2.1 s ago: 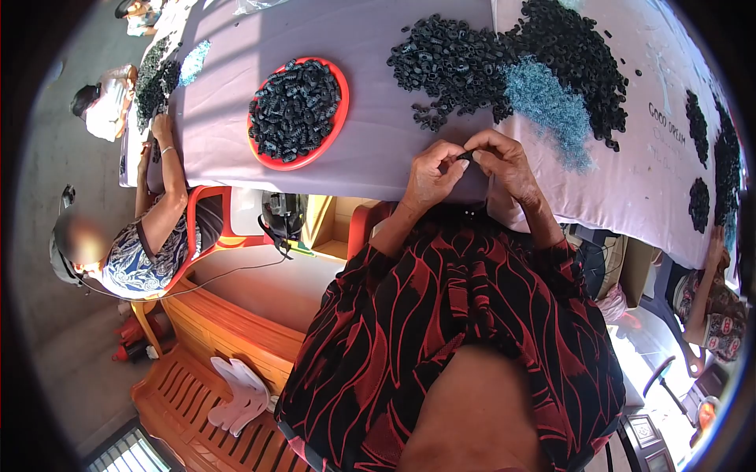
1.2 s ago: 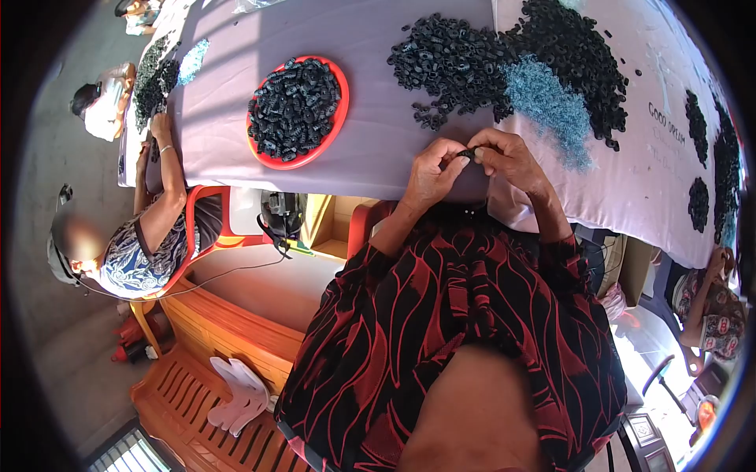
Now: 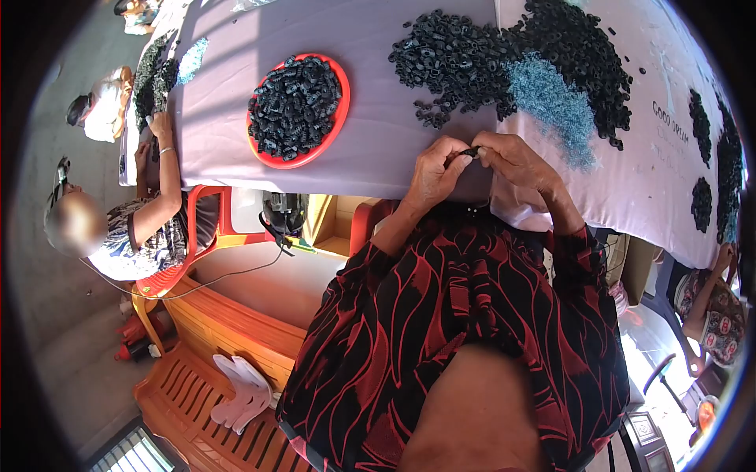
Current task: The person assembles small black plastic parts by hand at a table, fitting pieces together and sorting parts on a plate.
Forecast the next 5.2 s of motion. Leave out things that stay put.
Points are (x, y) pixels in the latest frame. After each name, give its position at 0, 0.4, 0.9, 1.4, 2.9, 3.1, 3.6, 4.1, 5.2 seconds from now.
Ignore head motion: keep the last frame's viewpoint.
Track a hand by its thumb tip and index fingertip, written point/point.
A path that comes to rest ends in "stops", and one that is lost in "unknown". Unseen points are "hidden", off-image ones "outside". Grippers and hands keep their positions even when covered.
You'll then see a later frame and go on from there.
left hand: (476, 165)/(473, 159) (476, 170)/(474, 165) (477, 170)/(473, 167) (477, 169)/(472, 167) (471, 157)/(468, 157) (471, 156)/(468, 158) (466, 152)/(466, 157) (467, 150)/(465, 154) (453, 139)/(463, 154)
right hand: (494, 158)/(492, 161) (496, 165)/(494, 164) (496, 170)/(493, 165) (494, 167)/(493, 164) (474, 170)/(478, 152) (470, 168)/(477, 146) (472, 159)/(477, 151) (474, 158)/(477, 149) (459, 160)/(478, 149)

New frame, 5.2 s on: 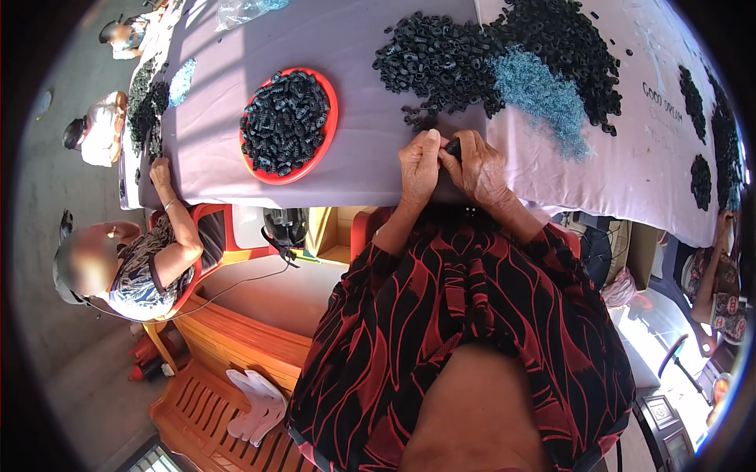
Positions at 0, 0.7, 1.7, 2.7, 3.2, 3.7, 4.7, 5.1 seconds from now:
left hand: (443, 140)/(455, 154) (446, 142)/(453, 159) (462, 151)/(454, 158) (465, 153)/(456, 157) (463, 149)/(457, 156) (465, 149)/(457, 155) (353, 126)/(347, 130) (290, 136)/(280, 136)
right hand: (451, 160)/(469, 147) (451, 162)/(468, 155) (533, 148)/(534, 135) (526, 128)/(531, 126) (523, 139)/(528, 136) stops

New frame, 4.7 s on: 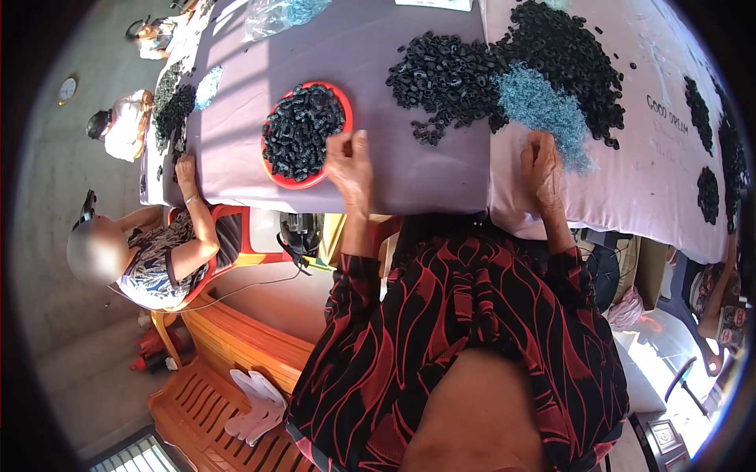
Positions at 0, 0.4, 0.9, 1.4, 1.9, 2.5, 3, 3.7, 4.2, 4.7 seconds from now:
black plastic clip body: hidden hidden hidden hidden hidden hidden hidden (436, 85) (463, 132) (469, 142)
left hand: (369, 141)/(363, 144) (310, 148)/(300, 147) (509, 166)/(508, 157) (499, 169)/(496, 165) (494, 168)/(492, 165) (449, 140)/(449, 121) (442, 107)/(427, 89) (452, 97)/(449, 87) (469, 144)/(470, 138) (481, 158)/(476, 149)
right hand: (537, 158)/(541, 149) (536, 156)/(540, 153) (521, 163)/(522, 156) (510, 167)/(510, 160) (506, 166)/(506, 164) (499, 165)/(499, 162) (499, 165)/(501, 162) (500, 169)/(502, 166) (508, 164)/(508, 159) (515, 164)/(513, 157)

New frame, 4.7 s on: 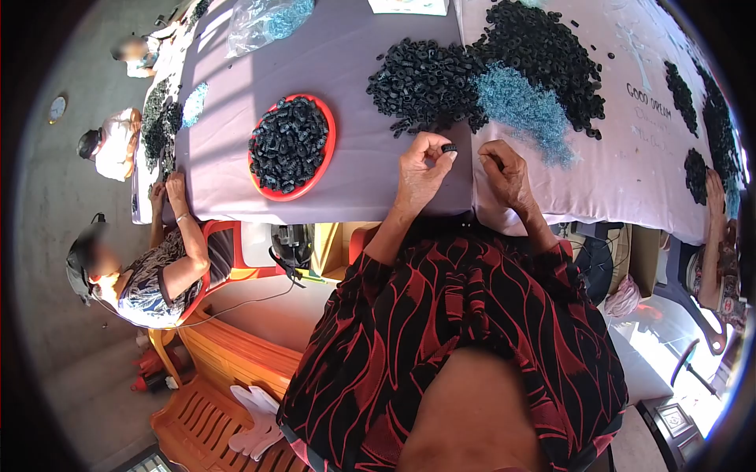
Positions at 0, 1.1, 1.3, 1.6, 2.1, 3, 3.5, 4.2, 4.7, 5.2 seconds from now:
black plastic clip body: (449, 147) (459, 163) (458, 165) (458, 162) (455, 160) (442, 168) (443, 168) (444, 168) (446, 169) (443, 163)
left hand: (462, 162)/(456, 154) (470, 178)/(467, 169) (467, 177)/(465, 170) (469, 177)/(465, 169) (464, 172)/(463, 168) (453, 180)/(452, 175) unknown
right hand: (496, 166)/(494, 160) (483, 167)/(477, 163) (482, 168)/(474, 164) (479, 170)/(475, 161) (481, 172)/(474, 164) (441, 153)/(440, 145) (445, 149)/(445, 141) (482, 143)/(474, 140) (472, 152)/(470, 157) (478, 155)/(471, 152)

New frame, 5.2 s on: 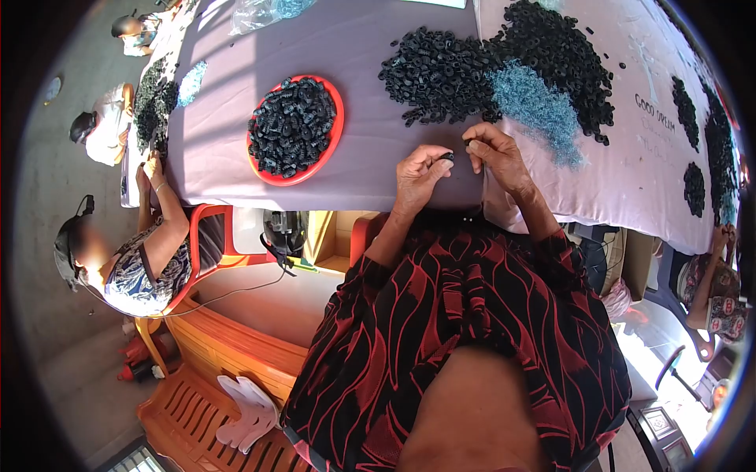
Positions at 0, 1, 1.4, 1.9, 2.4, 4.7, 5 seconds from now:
black plastic clip body: (446, 156) (456, 161) (459, 164) (461, 171) (459, 172) (456, 150) (460, 149)
small black plastic piece: (468, 143) (464, 160) (467, 162) (469, 170) (466, 169) hidden hidden
left hand: (458, 170)/(458, 161) (468, 173)/(468, 168) (470, 176)/(470, 172) (474, 183)/(472, 179) (469, 183)/(467, 181) unknown
right hand: (483, 150)/(476, 147) (479, 165)/(474, 161) (485, 170)/(485, 180) (486, 179)/(490, 187) (481, 183)/(486, 178) (467, 167)/(475, 162) (466, 166)/(475, 158)

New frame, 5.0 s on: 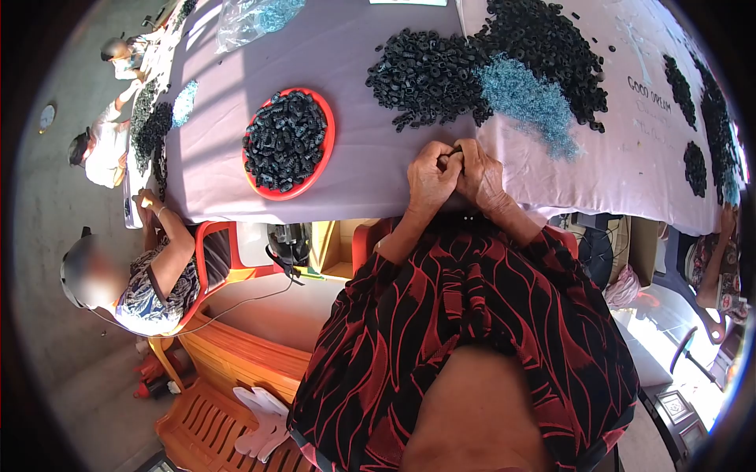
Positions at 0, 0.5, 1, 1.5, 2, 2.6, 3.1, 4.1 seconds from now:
left hand: (461, 159)/(458, 160) (459, 161)/(457, 165) (457, 162)/(456, 166) (458, 162)/(460, 168) (457, 163)/(460, 173) (458, 165)/(459, 173) (459, 164)/(459, 174) (446, 151)/(462, 166)
right hand: (462, 166)/(471, 158) (462, 167)/(470, 161) (461, 167)/(470, 166) (455, 170)/(468, 158) stops

